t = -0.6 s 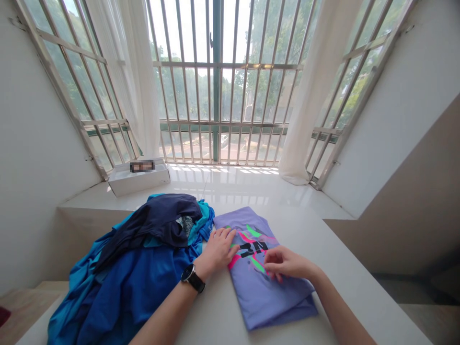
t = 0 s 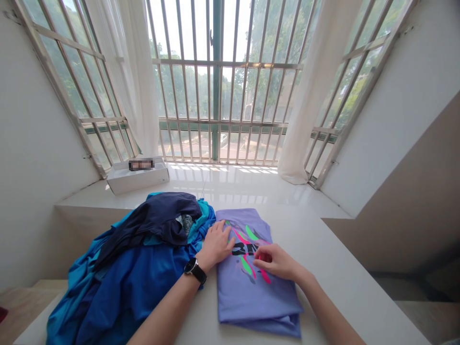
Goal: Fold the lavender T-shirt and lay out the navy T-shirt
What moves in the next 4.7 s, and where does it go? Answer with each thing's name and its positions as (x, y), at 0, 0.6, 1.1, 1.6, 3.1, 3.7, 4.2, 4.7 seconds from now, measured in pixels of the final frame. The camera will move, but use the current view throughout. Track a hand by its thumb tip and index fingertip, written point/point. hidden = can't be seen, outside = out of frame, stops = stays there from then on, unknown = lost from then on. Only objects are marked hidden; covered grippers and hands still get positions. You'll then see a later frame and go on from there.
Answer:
lavender T-shirt with neon print: (253, 265) (251, 263) (251, 263) (254, 256) (248, 248) stops
left hand: (233, 238)/(231, 227) (234, 239)/(229, 221) (241, 244)/(237, 225) (249, 254)/(246, 234) (261, 291)/(259, 287) (261, 277)/(260, 275) (254, 279)/(259, 284) (263, 292)/(259, 285)
right hand: (254, 263)/(257, 265) (252, 263)/(257, 262) (248, 259)/(246, 237) (249, 253)/(249, 231) (285, 265)/(280, 265) (279, 280)/(275, 273) (280, 292)/(275, 287) (277, 287)/(275, 286)

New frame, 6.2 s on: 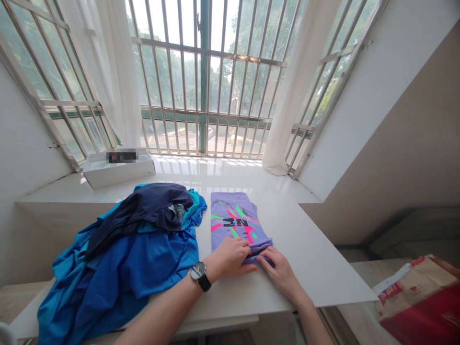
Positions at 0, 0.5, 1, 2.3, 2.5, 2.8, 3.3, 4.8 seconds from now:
lavender T-shirt with neon print: (238, 226) (237, 225) (238, 225) (239, 229) (240, 229) (239, 229) (240, 228) (241, 256)
left hand: (255, 268)/(247, 259) (247, 256)/(242, 260) (247, 255)/(258, 252) (225, 263)/(229, 263) (220, 260)/(228, 261) (218, 265)/(224, 269) (247, 252)/(249, 238) (237, 338)/(247, 282)
right hand: (257, 256)/(257, 263) (259, 253)/(260, 255) (270, 256)/(272, 243) (273, 272)/(265, 265) (273, 272)/(266, 265) (273, 272)/(265, 265) (273, 272)/(266, 265) (261, 317)/(255, 270)

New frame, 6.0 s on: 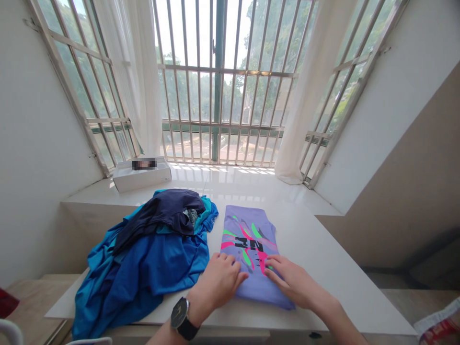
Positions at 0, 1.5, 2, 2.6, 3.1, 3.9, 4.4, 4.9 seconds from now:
lavender T-shirt with neon print: (252, 251) (249, 252) (253, 250) (251, 250) (253, 249) (253, 255) (255, 265) (257, 265)
left hand: (247, 277)/(244, 271) (260, 289)/(258, 263) (279, 308)/(284, 271) (285, 310)/(291, 283) (287, 310)/(299, 299) (239, 323)/(246, 279) (233, 331)/(248, 298) (219, 322)/(241, 305)
right hand: (265, 272)/(261, 265) (229, 211)/(230, 204) (249, 219)/(253, 209) (256, 219)/(260, 210) (256, 219)/(260, 210) (267, 332)/(259, 284) (278, 336)/(269, 299) (294, 325)/(281, 306)

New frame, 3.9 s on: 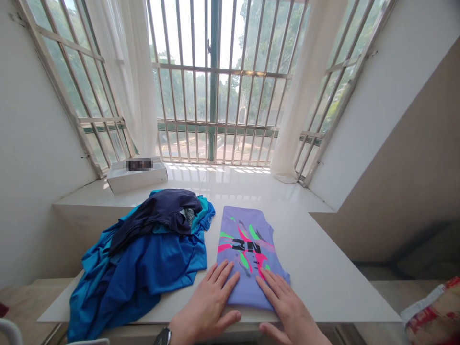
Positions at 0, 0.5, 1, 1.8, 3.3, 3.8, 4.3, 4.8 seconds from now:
lavender T-shirt with neon print: (249, 252) (252, 262) (253, 262) (250, 249) (252, 249) (247, 231) (243, 226) (243, 227)
left hand: (236, 318)/(243, 276) (230, 326)/(245, 294) (217, 318)/(238, 300) (226, 253)/(223, 267) (236, 258)/(238, 249) (248, 256)/(250, 238) (244, 246)/(246, 232) (222, 222)/(221, 230)
right hand: (263, 326)/(256, 280) (273, 329)/(265, 294) (289, 318)/(276, 300) (276, 263)/(278, 273) (285, 259)/(283, 252) (250, 253)/(252, 236) (248, 241)/(248, 227) (248, 233)/(245, 228)

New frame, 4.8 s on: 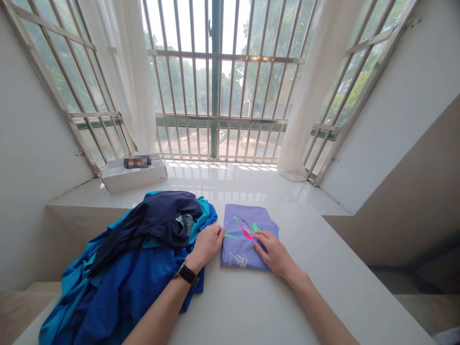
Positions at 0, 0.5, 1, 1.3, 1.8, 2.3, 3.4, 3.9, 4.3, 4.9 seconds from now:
lavender T-shirt with neon print: (248, 236) (249, 236) (249, 235) (250, 235) (249, 236) (250, 234) (254, 244) (256, 246) (256, 252) (255, 269)
left hand: (224, 230)/(223, 239) (229, 232)/(226, 238) (229, 232)/(232, 232) (249, 258)/(253, 241) (249, 259)/(249, 240) (249, 260)/(249, 241) (258, 277)/(257, 266) (242, 257)/(241, 245) (255, 272)/(245, 266) (252, 275)/(255, 252)
right hand: (254, 244)/(251, 237) (259, 238)/(259, 244) (262, 236)/(260, 239) (253, 246)/(246, 244) (257, 245)/(255, 246) (260, 242)/(263, 248) (262, 242)/(269, 253) (267, 241)/(271, 242) (267, 241)/(269, 239) (262, 243)/(257, 235)

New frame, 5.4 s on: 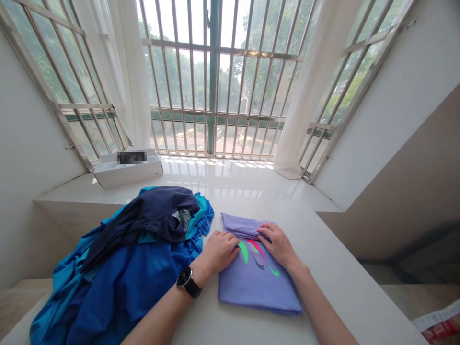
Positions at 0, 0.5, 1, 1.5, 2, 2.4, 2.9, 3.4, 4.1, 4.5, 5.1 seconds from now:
left hand: (239, 249)/(239, 245) (228, 233)/(230, 225) (228, 232)/(231, 227) (228, 227)/(229, 229) (227, 231)/(227, 234) (240, 220)/(235, 225) (254, 227)/(250, 217) (252, 230)/(244, 215) (251, 235)/(245, 216) (247, 242)/(244, 222) unknown
right hand: (260, 235)/(256, 231) (266, 236)/(263, 235) (270, 237)/(268, 238) (272, 237)/(270, 239) (272, 238)/(271, 241) (272, 238)/(271, 240) (270, 224)/(267, 222) (261, 231)/(262, 220) (257, 227)/(259, 215) (257, 228)/(260, 216) (258, 230)/(264, 217)

